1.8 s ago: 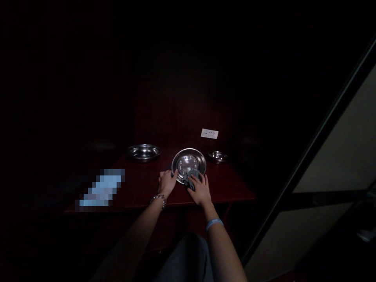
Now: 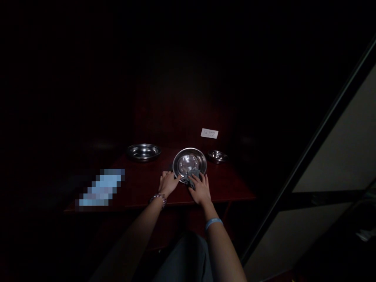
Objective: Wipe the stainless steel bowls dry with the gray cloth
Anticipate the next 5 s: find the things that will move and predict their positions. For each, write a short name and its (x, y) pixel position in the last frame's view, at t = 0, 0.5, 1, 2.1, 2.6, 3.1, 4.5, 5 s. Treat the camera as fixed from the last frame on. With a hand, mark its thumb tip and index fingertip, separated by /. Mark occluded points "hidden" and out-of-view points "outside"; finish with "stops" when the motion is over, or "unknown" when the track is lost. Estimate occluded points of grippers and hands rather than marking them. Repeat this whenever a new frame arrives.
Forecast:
gray cloth: (193, 176) (194, 177) (194, 176) (194, 175) (182, 177) (196, 166) (213, 167) (217, 173)
right hand: (189, 188)/(188, 177) (188, 188)/(189, 177) (189, 188)/(190, 177) (192, 187)/(191, 176) (180, 185)/(180, 174) (192, 180)/(192, 167) (218, 171)/(215, 168) (222, 175)/(221, 172)

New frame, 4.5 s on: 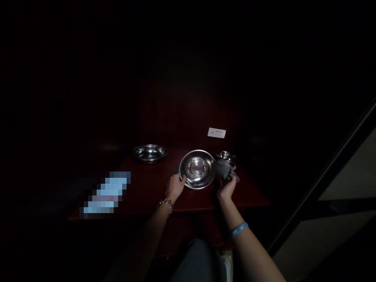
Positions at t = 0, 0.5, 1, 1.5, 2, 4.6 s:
gray cloth: (224, 170) (227, 175) (217, 169) (215, 170) (212, 174) (201, 177)
left hand: (185, 177)/(185, 180) (186, 178)/(187, 180) (185, 177)/(186, 179) (185, 177)/(185, 178) (185, 174)/(186, 178) (193, 175)/(192, 171)
right hand: (230, 174)/(227, 171) (233, 178)/(231, 174) (223, 171)/(214, 164) (220, 170)/(216, 166) (208, 174)/(210, 174) (199, 171)/(197, 170)

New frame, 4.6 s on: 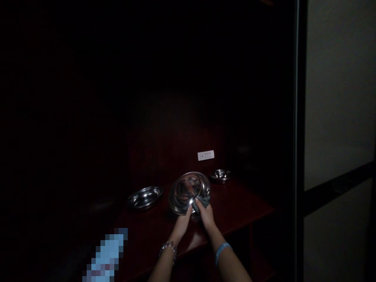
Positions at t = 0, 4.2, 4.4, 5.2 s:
left hand: (193, 205)/(192, 201) (191, 206)/(194, 211) (191, 206)/(194, 215) (191, 206)/(193, 216)

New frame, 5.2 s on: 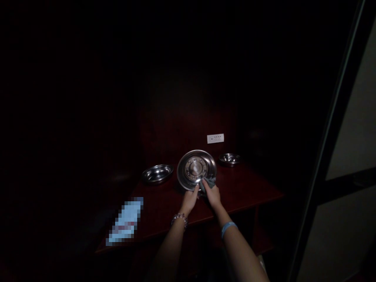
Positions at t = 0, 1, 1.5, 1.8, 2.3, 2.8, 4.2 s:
left hand: (198, 185)/(200, 194) (198, 185)/(199, 195) (198, 185)/(200, 195) (200, 184)/(201, 193) (200, 185)/(201, 186) (198, 184)/(198, 182) unknown

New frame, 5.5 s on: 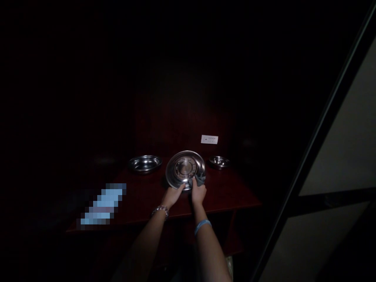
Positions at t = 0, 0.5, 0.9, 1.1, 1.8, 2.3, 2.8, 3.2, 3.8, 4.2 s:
gray cloth: (199, 181) (198, 182) (196, 180) (197, 180) (196, 181) (196, 181) (196, 181) (197, 180) (208, 179) (207, 178)

